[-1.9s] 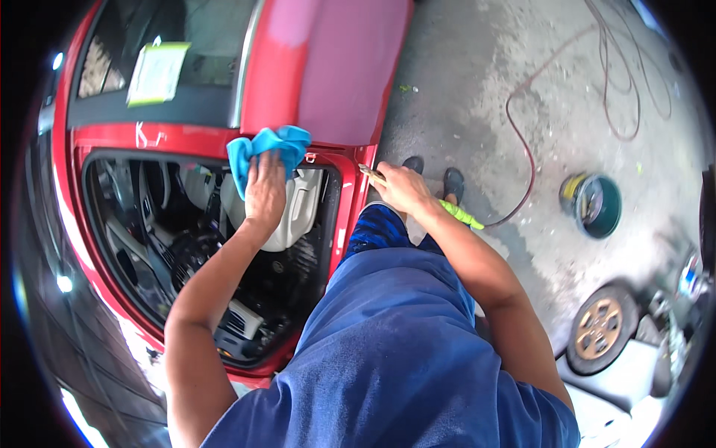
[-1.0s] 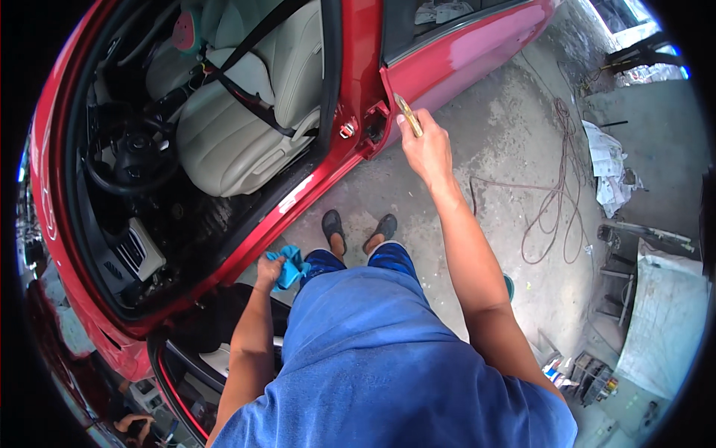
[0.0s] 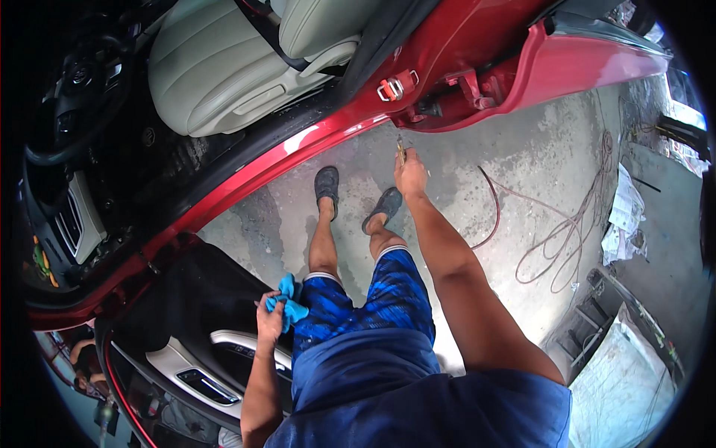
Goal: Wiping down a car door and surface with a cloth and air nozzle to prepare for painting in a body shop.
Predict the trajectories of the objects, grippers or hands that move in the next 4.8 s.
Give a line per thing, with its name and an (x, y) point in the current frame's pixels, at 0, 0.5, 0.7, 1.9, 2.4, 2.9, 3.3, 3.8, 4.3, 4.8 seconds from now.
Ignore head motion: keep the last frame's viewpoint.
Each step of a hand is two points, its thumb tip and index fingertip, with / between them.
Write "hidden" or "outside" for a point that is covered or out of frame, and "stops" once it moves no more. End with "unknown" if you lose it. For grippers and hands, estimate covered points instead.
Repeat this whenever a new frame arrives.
blue microfiber cloth: (289, 305) (295, 309) (290, 296) (402, 176) (445, 255) (471, 294) (457, 286) (447, 291) (481, 271) (490, 308)
brass air blow gun: (402, 152) (399, 150) (431, 165) (648, 128) (653, 94) (616, 95) (583, 122) (622, 100) (637, 95) (587, 107)
red air hose with green-taped end: (496, 213) (494, 210) (509, 233) (629, 245) (623, 171) (616, 203) (593, 211) (604, 201) (604, 167) (597, 209)
left hand: (284, 299)/(281, 293) (287, 305)/(285, 306) (288, 283)/(281, 291) (416, 165)/(413, 154) (447, 232)/(439, 235) (470, 282)/(465, 281) (457, 287)/(453, 285) (441, 284)/(436, 283) (477, 279)/(470, 276) (485, 296)/(480, 299)
right hand: (401, 156)/(408, 156) (397, 153)/(403, 153) (429, 165)/(433, 166) (649, 129)/(644, 132) (652, 96)/(646, 98) (620, 103)/(609, 100) (584, 132)/(578, 125) (622, 103)/(618, 105) (637, 96)/(630, 96) (587, 113)/(580, 114)

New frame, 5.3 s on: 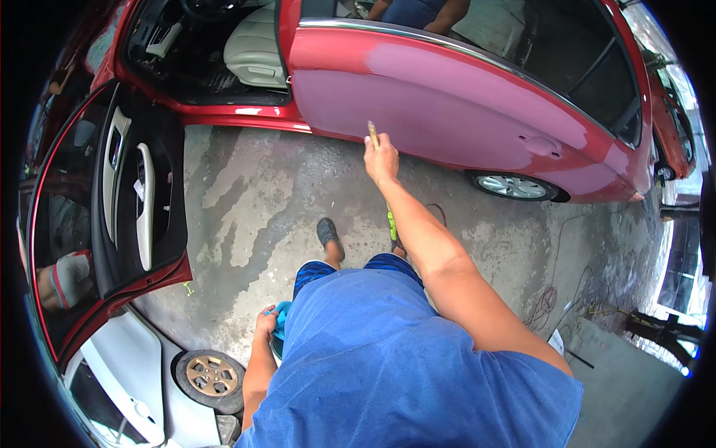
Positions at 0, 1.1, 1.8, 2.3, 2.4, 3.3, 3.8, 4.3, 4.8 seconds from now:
blue microfiber cloth: (281, 318) (309, 293) (284, 329) (290, 310) (299, 303) (297, 324) (276, 332) (278, 342) (291, 307)
brass air blow gun: (374, 136) (425, 151) (347, 150) (432, 169) (466, 177) (433, 176) (358, 163) (360, 165) (489, 188)
red air hose with green-taped end: (439, 213) (436, 259) (416, 203) (425, 265) (445, 267) (436, 262) (442, 217) (442, 221) (453, 268)
left hand: (277, 313)/(275, 306) (304, 302)/(299, 297) (280, 338)/(277, 332) (283, 317)/(280, 310) (290, 310)/(287, 304) (287, 329)/(285, 332) (266, 343)/(261, 337) (270, 341)/(269, 331) (280, 300)/(281, 298)
right hand: (365, 137)/(374, 141) (416, 153)/(421, 158) (342, 152)/(350, 156) (430, 170)/(435, 175) (461, 176)/(464, 183) (427, 175)/(430, 181) (353, 164)/(359, 167) (356, 165)/(362, 168) (487, 187)/(487, 194)

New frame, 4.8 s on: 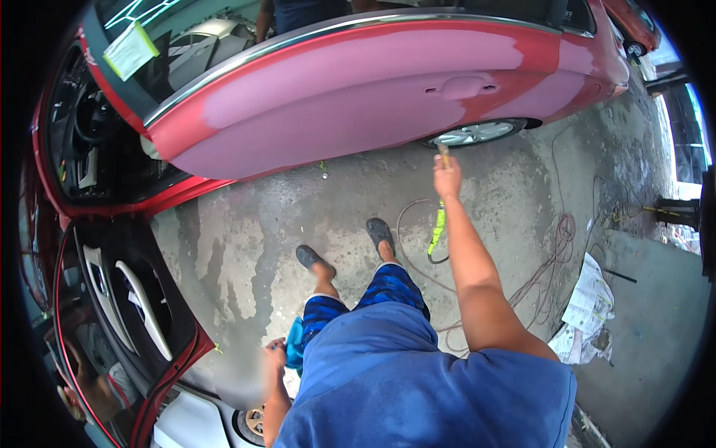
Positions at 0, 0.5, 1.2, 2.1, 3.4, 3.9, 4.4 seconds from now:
blue microfiber cloth: (294, 344) (294, 308) (302, 355) (260, 312) (262, 331) (244, 291) (291, 293)
brass air blow gun: (444, 156) (339, 143) (226, 193) (427, 148) (236, 190) (251, 217) (294, 260)
red air hose with green-taped end: (433, 259) (413, 265) (315, 266) (392, 291) (304, 288) (313, 273) (362, 296)
left hand: (281, 341)/(283, 338) (288, 311)/(284, 317) (299, 349)/(302, 346) (255, 303)/(251, 305) (252, 325)/(252, 318) (235, 276)/(236, 268) (255, 270)/(266, 261)
right hand: (440, 156)/(445, 162) (334, 152)/(344, 153) (223, 199)/(236, 192) (413, 151)/(419, 158) (231, 197)/(244, 192) (244, 224)/(257, 218) (287, 266)/(296, 263)

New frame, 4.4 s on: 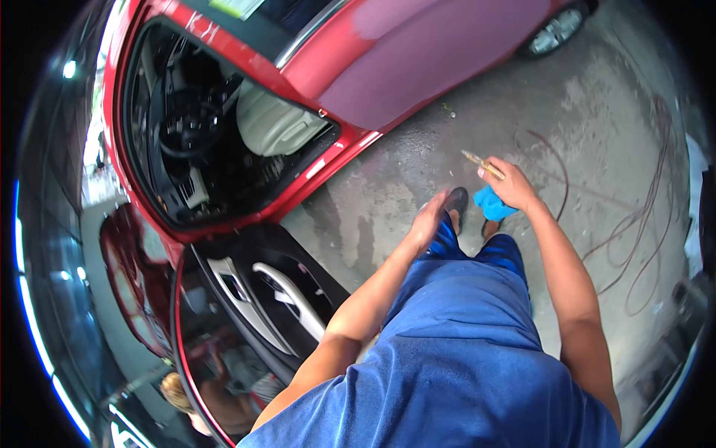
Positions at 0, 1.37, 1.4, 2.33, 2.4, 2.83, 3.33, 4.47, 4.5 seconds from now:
blue microfiber cloth: (492, 204) (404, 257) (403, 257) (345, 197) (347, 198) (338, 192) (334, 199) hidden hidden
brass air blow gun: (484, 166) (426, 237) (426, 236) (352, 154) (356, 156) (398, 163) (430, 183) hidden hidden
red air hose with green-taped end: (563, 174) (470, 289) (469, 290) (460, 241) (461, 241) (475, 270) (491, 275) (633, 262) (643, 264)
left hand: (442, 198)/(445, 192) (336, 141)/(347, 104) (339, 142)/(350, 104) (344, 170)/(367, 180) (347, 173)/(366, 180) (337, 185)/(344, 181) (345, 187)/(347, 183) (616, 181)/(612, 178) (624, 187)/(620, 184)
right hand: (481, 173)/(485, 171) (422, 237)/(428, 239) (421, 237)/(427, 240) (349, 162)/(359, 163) (353, 163)/(363, 164) (395, 167)/(403, 170) (425, 189)/(431, 189) unknown

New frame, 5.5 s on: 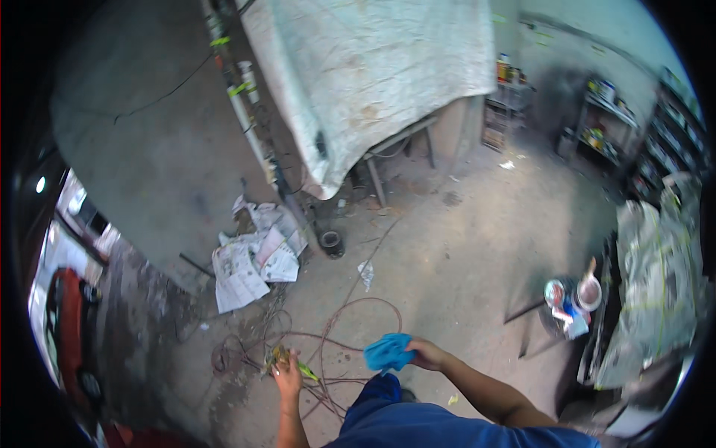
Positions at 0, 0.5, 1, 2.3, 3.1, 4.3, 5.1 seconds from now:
blue microfiber cloth: (388, 352) (503, 312) (523, 261) (505, 67) (498, 75) (501, 53) (494, 39)
brass air blow gun: (277, 360) (326, 206) (417, 117) (511, 42) (496, 38) (492, 24) (469, 33)
red air hose with green-taped end: (327, 347) (351, 268) (403, 173) (514, 58) (510, 83) (501, 66) (487, 29)
left hand: (293, 353)/(291, 354) (330, 210)/(326, 202) (417, 123)/(412, 124) (513, 47)/(508, 45) (500, 46)/(492, 43) (496, 30)/(495, 33) (475, 37)/(469, 39)
right hand: (405, 348)/(389, 341) (512, 299)/(505, 304) (540, 254)/(529, 256) (503, 58)/(500, 57) (494, 55)/(490, 53) (494, 40)/(492, 43) (503, 32)/(500, 33)

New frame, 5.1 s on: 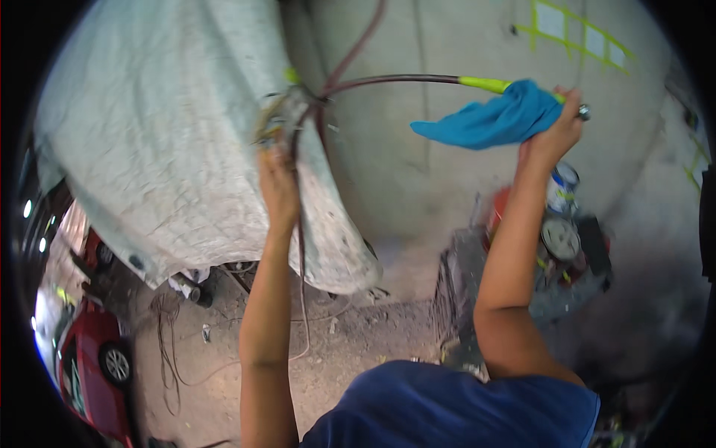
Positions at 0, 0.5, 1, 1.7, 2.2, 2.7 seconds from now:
blue microfiber cloth: (498, 118) (438, 337) (407, 350) (317, 422) (284, 430) (260, 434)
brass air blow gun: (270, 125) (319, 281) (399, 324) (329, 376) (469, 291) hidden
red air hose with green-taped end: (380, 80) (368, 137) stops
left hand: (271, 149)/(277, 147) (328, 298)/(330, 290) (395, 334)/(404, 334) (319, 409)/(310, 406) outside (252, 430)/(251, 432)
right hand: (568, 94)/(547, 92) (447, 298)/(442, 310) (429, 313)/(411, 314) (312, 370)/(313, 367) (465, 303)/(476, 293) (330, 366)/(331, 363)

